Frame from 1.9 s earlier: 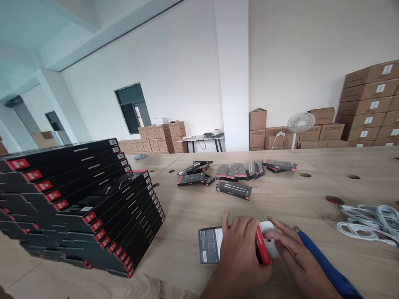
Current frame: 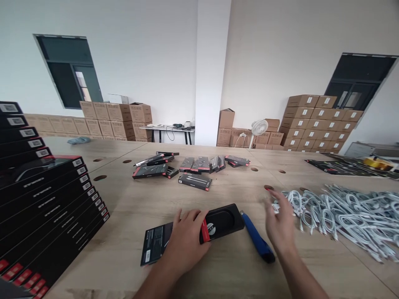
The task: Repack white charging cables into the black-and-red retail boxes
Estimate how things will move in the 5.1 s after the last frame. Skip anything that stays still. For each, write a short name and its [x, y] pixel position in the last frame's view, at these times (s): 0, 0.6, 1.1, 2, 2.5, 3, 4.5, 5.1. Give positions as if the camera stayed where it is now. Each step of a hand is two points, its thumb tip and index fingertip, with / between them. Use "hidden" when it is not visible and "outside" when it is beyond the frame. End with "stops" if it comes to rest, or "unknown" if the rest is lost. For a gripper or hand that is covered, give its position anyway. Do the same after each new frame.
black-and-red retail box: [180, 238] [190, 229] [206, 232] [210, 233] [220, 242] [220, 248] outside [25, 155]
blue utility knife: [257, 238] [257, 238] [257, 238] [257, 238] [257, 238] hidden [247, 231] [253, 229]
left hand: [204, 239]/[210, 211] [210, 238]/[219, 203] [216, 246]/[225, 221] [204, 222]/[200, 206] [206, 229]/[208, 216] [205, 236]/[218, 235] [31, 177]/[38, 153] [212, 186]/[209, 177]
right hand: [271, 200]/[272, 191] [225, 219]/[220, 210] [231, 220]/[228, 222] [226, 235]/[227, 215] [239, 234]/[241, 222] [239, 239]/[233, 238] [240, 228]/[239, 215] [245, 225]/[240, 214]

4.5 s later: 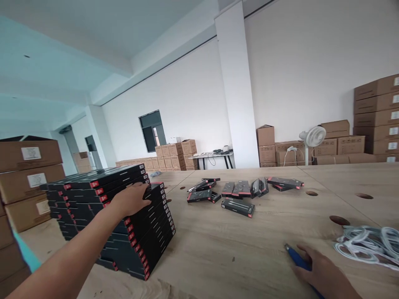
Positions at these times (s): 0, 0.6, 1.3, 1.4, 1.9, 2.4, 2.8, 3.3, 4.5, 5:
black-and-red retail box: [143, 191] [163, 187] stops
black-and-red retail box: [238, 207] [240, 201] [240, 203] [238, 204] [245, 229] [247, 229] [247, 229] [262, 244] [241, 226] [247, 232]
blue utility knife: [302, 265] [305, 264] [301, 255] [301, 250] [282, 251] [270, 257] [270, 257] [282, 246] [264, 251] [306, 252]
left hand: [150, 198]/[150, 185] [254, 208]/[249, 199] [243, 206]/[240, 200] [234, 209]/[240, 203] [236, 220]/[253, 227] [239, 222]/[258, 230] [240, 222]/[258, 231] [252, 228]/[272, 247] [252, 243]/[248, 225] [249, 240]/[253, 235]
right hand: [295, 261]/[293, 246] [299, 257]/[292, 243] [298, 253]/[292, 243] [297, 247]/[292, 237] [281, 255]/[277, 243] [273, 265]/[265, 252] [272, 262]/[265, 250] [282, 250]/[279, 240] [263, 260]/[264, 261] [304, 251]/[308, 255]

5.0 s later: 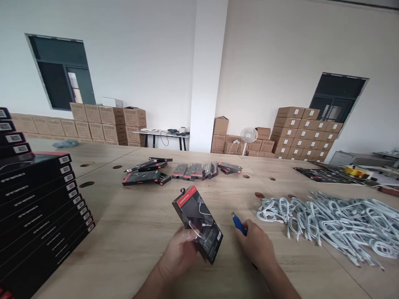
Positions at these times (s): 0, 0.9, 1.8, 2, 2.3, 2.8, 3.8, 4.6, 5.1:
black-and-red retail box: [198, 223] [214, 238] [207, 245] [212, 249] [221, 255] [204, 236] hidden [194, 226] [185, 232]
blue utility knife: [241, 228] hidden hidden [251, 237] stops
clear plastic wrap: hidden hidden [241, 246] [236, 266] [228, 259] [217, 248] hidden hidden hidden
left hand: [198, 231]/[202, 224] [206, 219]/[224, 240] [205, 230]/[223, 240] [211, 229]/[214, 242] [220, 230]/[222, 224] [203, 219]/[209, 228] unknown
right hand: [239, 228]/[241, 230] [237, 221]/[239, 235] [242, 217]/[240, 232] [224, 240]/[218, 247] [217, 239]/[232, 258] [214, 251]/[227, 272] unknown

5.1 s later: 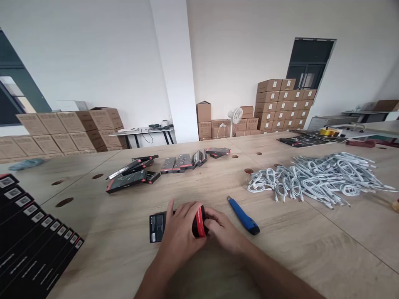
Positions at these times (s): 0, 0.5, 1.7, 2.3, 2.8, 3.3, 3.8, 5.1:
black-and-red retail box: [178, 224] [180, 225] [171, 228] [160, 237] [159, 242] [162, 237] [177, 229] [197, 226]
coiled white charging cable: hidden hidden hidden [202, 214] [206, 199] [246, 170] stops
left hand: [198, 230]/[204, 208] [204, 235]/[211, 213] [195, 223]/[199, 204] [185, 225]/[191, 202] [188, 233]/[191, 209] [188, 225]/[188, 200] [200, 229]/[202, 196] [182, 213]/[182, 204]
right hand: [205, 224]/[193, 219] [207, 229]/[199, 217] [210, 219]/[196, 213] [221, 197]/[224, 189] [222, 195]/[222, 198] [225, 193]/[219, 192] [208, 208]/[205, 210] [208, 222]/[207, 207]

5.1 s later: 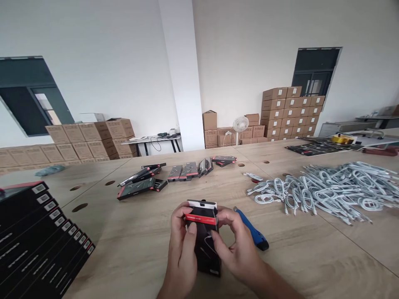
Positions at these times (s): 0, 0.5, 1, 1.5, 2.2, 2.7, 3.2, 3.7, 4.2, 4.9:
black-and-red retail box: [204, 237] [213, 236] [215, 240] [214, 235] [66, 179] outside outside stops
black-and-red retail box: [136, 189] [136, 189] [136, 189] [136, 189] [136, 189] [136, 189] [136, 189] [137, 188] [161, 223] [173, 224]
blue utility knife: [252, 229] [252, 229] [252, 229] [252, 229] [252, 229] [252, 229] [252, 229] [252, 229] [239, 222] [213, 240]
left hand: [190, 222]/[191, 213] [198, 229]/[202, 219] [197, 233]/[208, 226] [199, 232]/[206, 216] [31, 210]/[30, 175] outside [145, 187]/[144, 188] [141, 182]/[142, 185] [159, 218]/[171, 206] [166, 214]/[189, 212]
right hand: [215, 233]/[215, 217] [226, 224]/[232, 222] [226, 225]/[221, 225] [224, 225]/[217, 221] [208, 247]/[201, 242] [210, 246]/[202, 241] [212, 248]/[202, 245] [215, 247]/[204, 242] [234, 223]/[233, 220] [211, 248]/[207, 238]

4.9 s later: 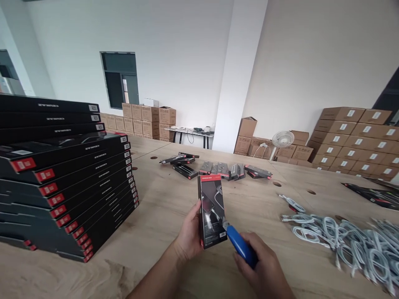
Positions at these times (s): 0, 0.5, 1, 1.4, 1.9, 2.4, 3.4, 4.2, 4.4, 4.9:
black-and-red retail box: [212, 210] [220, 214] [219, 214] [225, 222] [223, 215] [222, 215] [222, 217] [216, 218] [220, 238] [207, 227]
blue utility knife: [240, 244] [236, 245] [236, 245] [245, 235] [238, 242] [237, 243] [244, 242] [241, 235] [241, 237] [235, 239]
left hand: [203, 198]/[222, 206] [209, 202]/[226, 211] [208, 202]/[226, 209] [215, 208]/[233, 222] [208, 201]/[228, 215] [209, 202]/[229, 217] [213, 205]/[234, 221] [215, 210]/[222, 216] [220, 221]/[219, 222] [241, 231]/[239, 242]
right hand: [238, 251]/[235, 239] [238, 249]/[231, 238] [238, 249]/[231, 238] [245, 239]/[240, 231] [242, 249]/[234, 242] [240, 248]/[233, 240] [244, 246]/[241, 233] [242, 243]/[239, 235] [243, 244]/[241, 235] [233, 250]/[235, 242]

